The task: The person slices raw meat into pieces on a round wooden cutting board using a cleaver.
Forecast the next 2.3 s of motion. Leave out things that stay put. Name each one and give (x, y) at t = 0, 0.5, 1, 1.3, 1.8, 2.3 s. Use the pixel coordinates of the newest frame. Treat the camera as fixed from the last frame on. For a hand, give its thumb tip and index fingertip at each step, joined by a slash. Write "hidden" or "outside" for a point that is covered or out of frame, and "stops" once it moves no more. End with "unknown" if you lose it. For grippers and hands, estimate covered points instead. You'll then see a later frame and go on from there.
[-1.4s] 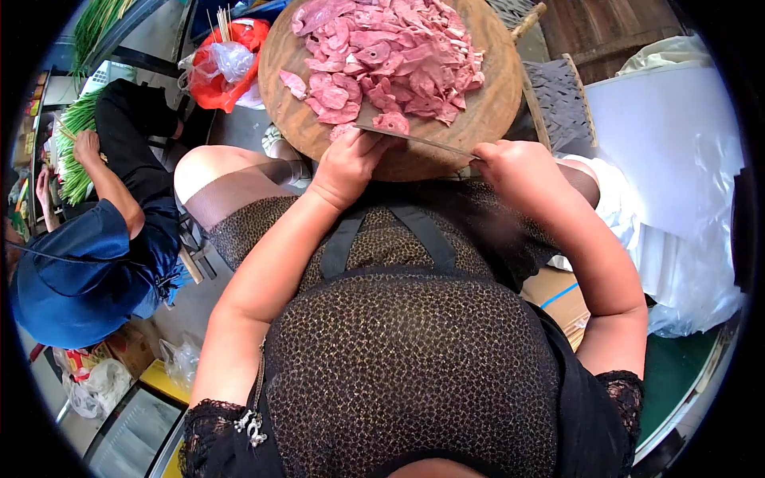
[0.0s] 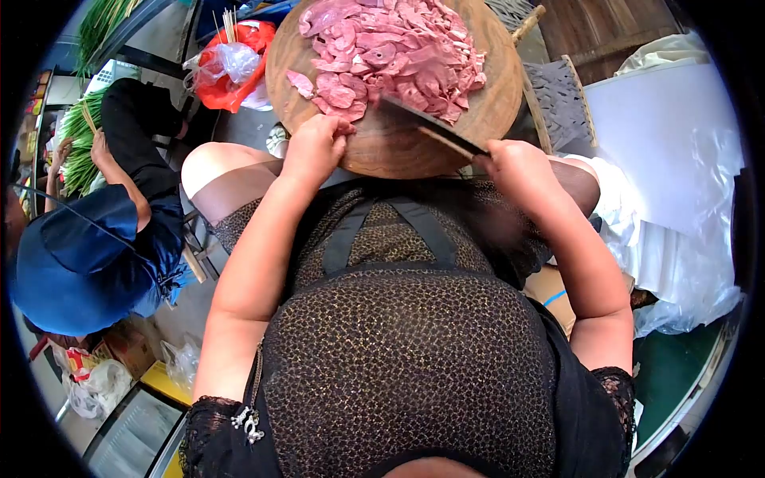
cleaver with dark blade: (435, 128) (438, 124) (438, 129) (409, 167) (382, 156) (438, 126)
small piece of raw meat: hidden (341, 95) (366, 154) (368, 155) (367, 144) (391, 128)
left hand: (346, 136)/(349, 127) (330, 95)/(327, 80) (358, 168)/(352, 151) (358, 170)/(363, 161) (356, 170)/(367, 160) (339, 123)/(330, 113)
right hand: (481, 162)/(492, 161) (475, 163)/(488, 164) (477, 168)/(487, 167) (458, 195)/(464, 194) (444, 184)/(445, 187) (480, 171)/(490, 169)

